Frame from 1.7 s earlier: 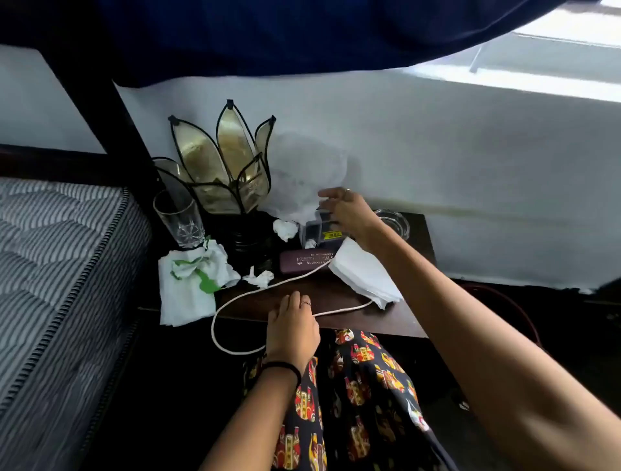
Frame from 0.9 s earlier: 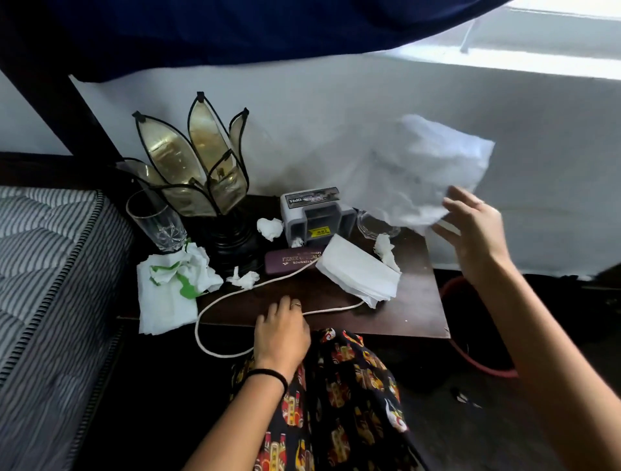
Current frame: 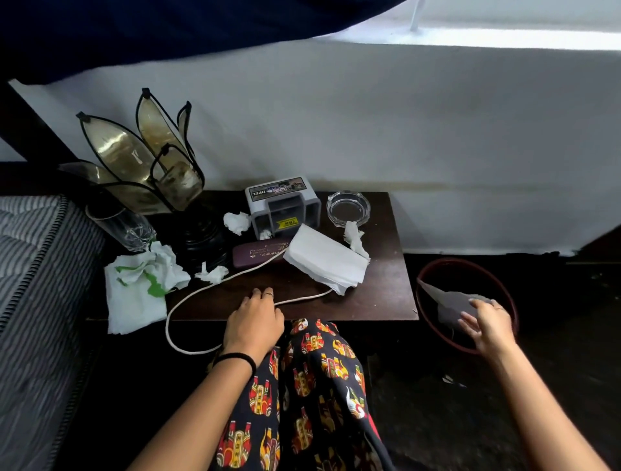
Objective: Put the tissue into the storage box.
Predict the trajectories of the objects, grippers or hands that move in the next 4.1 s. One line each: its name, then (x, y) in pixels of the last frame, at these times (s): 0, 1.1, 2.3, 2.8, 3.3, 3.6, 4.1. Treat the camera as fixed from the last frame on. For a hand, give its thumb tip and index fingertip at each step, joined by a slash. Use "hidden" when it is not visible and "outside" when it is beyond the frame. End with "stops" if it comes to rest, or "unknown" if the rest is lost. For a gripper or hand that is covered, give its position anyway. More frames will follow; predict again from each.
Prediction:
translucent white plastic wrapper: (454, 306) (394, 285) stops
gray plastic storage box: (283, 208) (278, 209) (291, 178) (281, 195) (286, 191) stops
left hand: (277, 303)/(268, 283) (272, 297)/(270, 288) (276, 299)/(270, 287) (274, 297)/(270, 286) (282, 330)/(274, 318) (281, 322)/(273, 315) (280, 322)/(274, 318)
right hand: (471, 304)/(485, 301) (296, 217)/(291, 179) (303, 191)/(312, 154) (281, 183)/(290, 165) (293, 172)/(285, 164) stops

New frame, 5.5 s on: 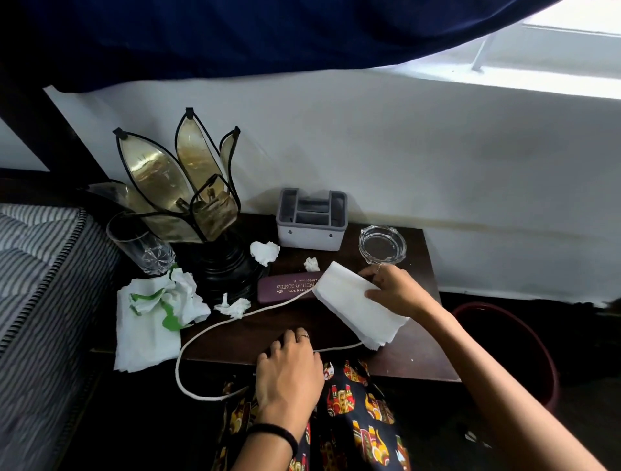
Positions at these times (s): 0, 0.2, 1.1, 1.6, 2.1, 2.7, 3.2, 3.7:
folded white tissue stack: (359, 305) (362, 287) (340, 309) (326, 305) (328, 290) (370, 288) (362, 189) (357, 185)
left hand: (318, 343)/(302, 318) (325, 328)/(309, 306) (321, 299)/(332, 302) (332, 306)/(350, 305) (329, 281)/(347, 272) (336, 283)/(331, 276) stops
right hand: (371, 293)/(360, 278) (372, 280)/(371, 284) (362, 344)/(360, 311) (341, 361)/(318, 335) (342, 327)/(330, 301) (373, 293)/(372, 284) (369, 195)/(366, 192) (369, 193)/(368, 187)

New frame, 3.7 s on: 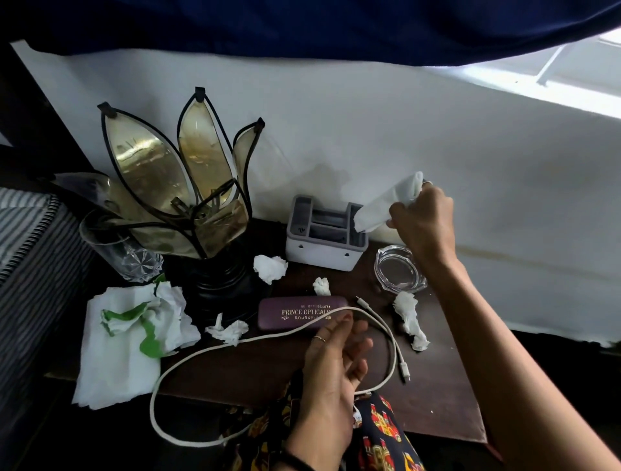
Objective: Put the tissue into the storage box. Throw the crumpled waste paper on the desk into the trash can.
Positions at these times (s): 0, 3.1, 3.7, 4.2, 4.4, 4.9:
folded white tissue stack: (388, 202) (369, 210) stops
crumpled green and white paper: (157, 319) (344, 339) (572, 400) (552, 428) (515, 408) hidden
left hand: (357, 320)/(356, 313) (272, 342)/(297, 347) (329, 341)/(353, 350) (339, 338)/(363, 347) (339, 338)/(363, 346) (344, 335)/(367, 344)
right hand: (403, 213)/(401, 205) (349, 356)/(349, 367) (561, 390)/(557, 391) (559, 389)/(546, 402) (566, 402)/(527, 400) (441, 354)/(423, 303)

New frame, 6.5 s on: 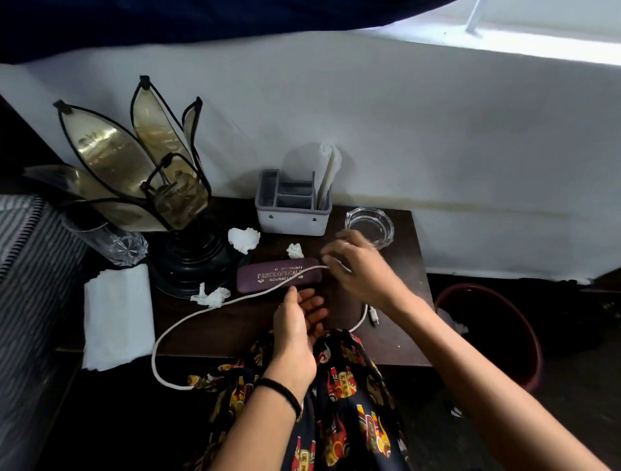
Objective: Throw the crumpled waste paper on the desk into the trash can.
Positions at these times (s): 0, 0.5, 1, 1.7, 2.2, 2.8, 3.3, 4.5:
small crumpled tissue scrap: (295, 251) (325, 251) (358, 252) (472, 326) hidden hidden hidden hidden
round crumpled tissue wad: (244, 239) (244, 239) (244, 239) (244, 239) (244, 239) (241, 244) (249, 245) (504, 348)
left hand: (296, 288)/(316, 290) (284, 286)/(303, 289) (284, 287)/(305, 290) (286, 288)/(307, 291) (289, 291)/(310, 293) (279, 294)/(298, 293) (284, 293)/(303, 292) (291, 293)/(311, 295)
right hand: (325, 261)/(322, 254) (265, 260)/(288, 268) (355, 256)/(348, 247) (488, 324)/(490, 311) (394, 270)/(389, 261) (254, 251)/(227, 230) (256, 251)/(249, 245) (517, 350)/(507, 346)

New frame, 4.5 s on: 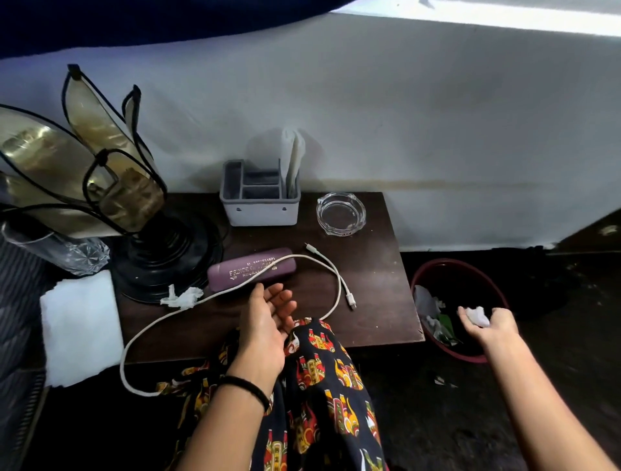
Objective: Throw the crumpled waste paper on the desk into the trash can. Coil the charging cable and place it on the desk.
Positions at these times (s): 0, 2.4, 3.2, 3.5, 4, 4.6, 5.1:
ragged crumpled tissue scrap: (182, 297) (329, 251) (475, 316) hidden hidden hidden hidden
white charging cable: (188, 308) (188, 308) (188, 308) (188, 308) (188, 308) (202, 300) (205, 305)
left hand: (264, 286)/(285, 286) (264, 286)/(285, 285) (269, 285)/(289, 287) (269, 284)/(291, 285) (269, 283)/(291, 285) (267, 283)/(289, 284) (266, 296)/(286, 304)
right hand: (489, 317)/(480, 315) (327, 254)/(318, 245) (478, 314)/(475, 311) (495, 313)/(496, 315) (390, 271)/(386, 266) (342, 268)/(345, 273) (391, 220)/(394, 228)

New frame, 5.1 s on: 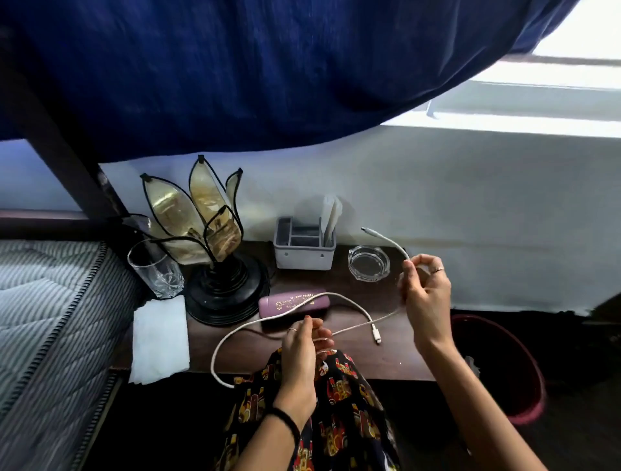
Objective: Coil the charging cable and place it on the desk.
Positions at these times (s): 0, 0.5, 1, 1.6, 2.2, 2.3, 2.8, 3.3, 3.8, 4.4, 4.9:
white charging cable: (262, 321) (339, 327) (370, 310) (322, 306) (354, 278) (346, 272) (343, 290) (374, 269) (342, 280) (375, 302) (399, 321)
left hand: (309, 318)/(324, 325) (314, 289)/(330, 305) (359, 299)/(396, 323) (325, 200)/(335, 159) (331, 275)/(350, 250) (341, 290)/(366, 269) (342, 297)/(396, 313) (369, 254)/(408, 231) (362, 260)/(362, 215) (390, 306)/(427, 333) (414, 323)/(487, 352)
right hand: (408, 263)/(409, 267) (369, 317)/(366, 309) (381, 319)/(367, 314) (329, 375)/(330, 389) (415, 329)/(388, 307) (421, 280)/(392, 277) (389, 258)/(372, 267) (381, 334)/(364, 358) (377, 418)/(348, 354) (428, 324)/(410, 308) (458, 295)/(407, 326)

